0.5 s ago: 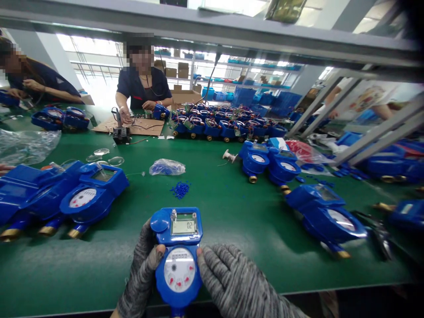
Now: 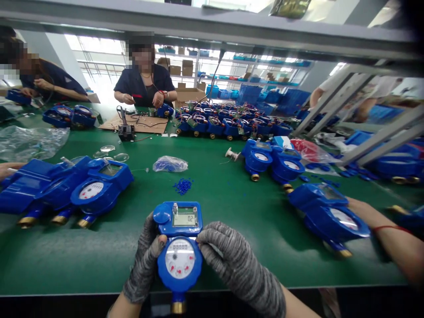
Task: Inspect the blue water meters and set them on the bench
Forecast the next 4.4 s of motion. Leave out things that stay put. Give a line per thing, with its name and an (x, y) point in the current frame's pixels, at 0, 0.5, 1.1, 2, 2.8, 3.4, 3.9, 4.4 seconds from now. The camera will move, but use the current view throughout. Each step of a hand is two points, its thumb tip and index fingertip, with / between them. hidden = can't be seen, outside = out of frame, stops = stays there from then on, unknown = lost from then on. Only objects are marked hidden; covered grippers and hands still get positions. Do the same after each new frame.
blue water meter: (179, 245) (179, 245) (179, 244) (179, 241) (171, 248) (173, 241) (175, 238) (174, 232)
left hand: (163, 233)/(160, 213) (163, 232)/(160, 213) (163, 232)/(159, 213) (162, 233)/(158, 214) (155, 227)/(158, 213) (152, 236)/(153, 217) (171, 273)/(156, 231) (167, 252)/(156, 230)
right hand: (202, 243)/(197, 241) (204, 239)/(201, 242) (201, 252)/(195, 248) (195, 178)/(194, 180) (158, 243)/(159, 244) (152, 264)/(154, 254) (193, 219)/(194, 201) (193, 178)/(189, 175)

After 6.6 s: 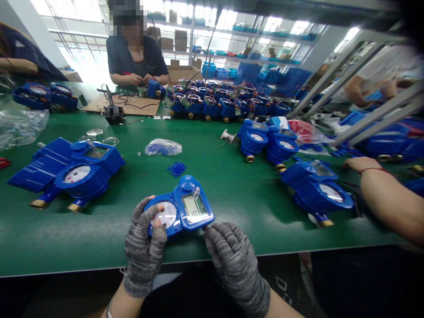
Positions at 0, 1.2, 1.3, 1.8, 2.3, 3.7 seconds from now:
blue water meter: (181, 210) (155, 218) (155, 217) (158, 216) (156, 214) (156, 218)
left hand: (160, 223)/(161, 208) (122, 213)/(128, 205) (123, 210)/(129, 203) (128, 201)/(136, 196) (128, 200)/(136, 195) (132, 195)/(140, 191)
right hand: (213, 236)/(207, 231) (200, 195)/(196, 190) (200, 180)/(197, 175) (193, 168)/(191, 169) (193, 169)/(191, 171) (183, 213)/(180, 208)

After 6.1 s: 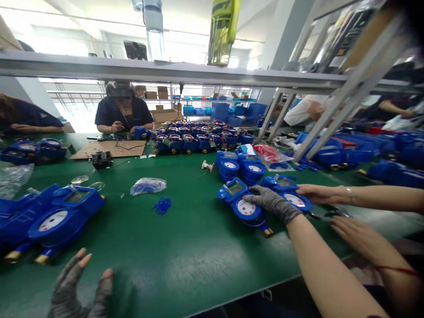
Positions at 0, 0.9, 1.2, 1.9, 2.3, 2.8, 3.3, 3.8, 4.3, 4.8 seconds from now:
blue water meter: (242, 202) (134, 257) (132, 258) (127, 258) (129, 258) (134, 258) (129, 259) (130, 259) (131, 258) (116, 264)
left hand: (117, 273)/(97, 257) (117, 275)/(106, 247) (115, 279)/(106, 249) (115, 282)/(106, 251) (116, 280)/(106, 252) (116, 281)/(107, 251) (112, 281)/(107, 250) (112, 281)/(107, 248) (114, 282)/(107, 251) (111, 284)/(104, 256)
right hand: (244, 197)/(243, 194) (171, 206)/(171, 205) (171, 205)/(171, 208) (150, 251)/(150, 253) (151, 264)/(152, 254) (171, 204)/(172, 203) (177, 210)/(176, 212) (178, 211)/(176, 210) (176, 211)/(175, 212) (122, 246)/(123, 246)

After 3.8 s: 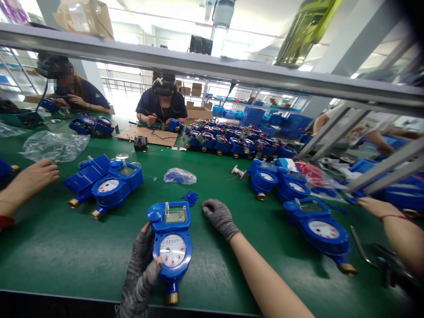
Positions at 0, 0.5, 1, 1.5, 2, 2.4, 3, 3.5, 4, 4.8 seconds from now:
blue water meter: (172, 238) (172, 238) (168, 239) (164, 239) (163, 238) (176, 241) (173, 237) stops
left hand: (158, 252)/(149, 222) (158, 253)/(148, 224) (157, 255)/(149, 228) (158, 253)/(147, 227) (150, 251)/(144, 225) (169, 258)/(150, 227) (171, 262)/(156, 232) (163, 259)/(154, 232) (164, 257)/(154, 233) (166, 261)/(156, 237)
right hand: (206, 208)/(204, 207) (204, 207)/(203, 208) (170, 224)/(169, 225) (151, 246)/(153, 240) (156, 253)/(152, 244) (205, 201)/(203, 197) (204, 199)/(202, 199) (206, 204)/(204, 205) (206, 206)/(205, 207) (202, 235)/(197, 233)

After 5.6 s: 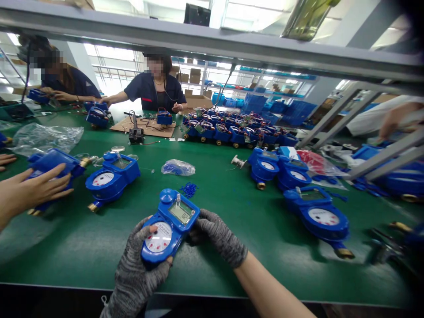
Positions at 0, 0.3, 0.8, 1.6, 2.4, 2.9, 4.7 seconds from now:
blue water meter: (169, 227) (164, 227) (158, 224) (161, 222) (163, 222) (164, 221) hidden
left hand: (164, 251)/(154, 231) (157, 250)/(144, 225) (139, 220)/(138, 208) (142, 211)/(145, 202) (151, 200)/(149, 194) (151, 201)/(149, 195) unknown
right hand: (193, 220)/(189, 217) (192, 227)/(189, 224) (201, 188)/(200, 186) (204, 194)/(203, 195) (198, 220)/(195, 220) (199, 226)/(193, 225) (232, 215)/(227, 207)

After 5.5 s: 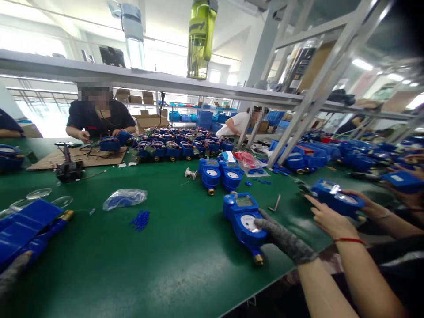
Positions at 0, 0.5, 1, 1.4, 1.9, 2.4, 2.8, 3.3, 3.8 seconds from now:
blue water meter: (179, 247) (115, 289) (107, 287) stops

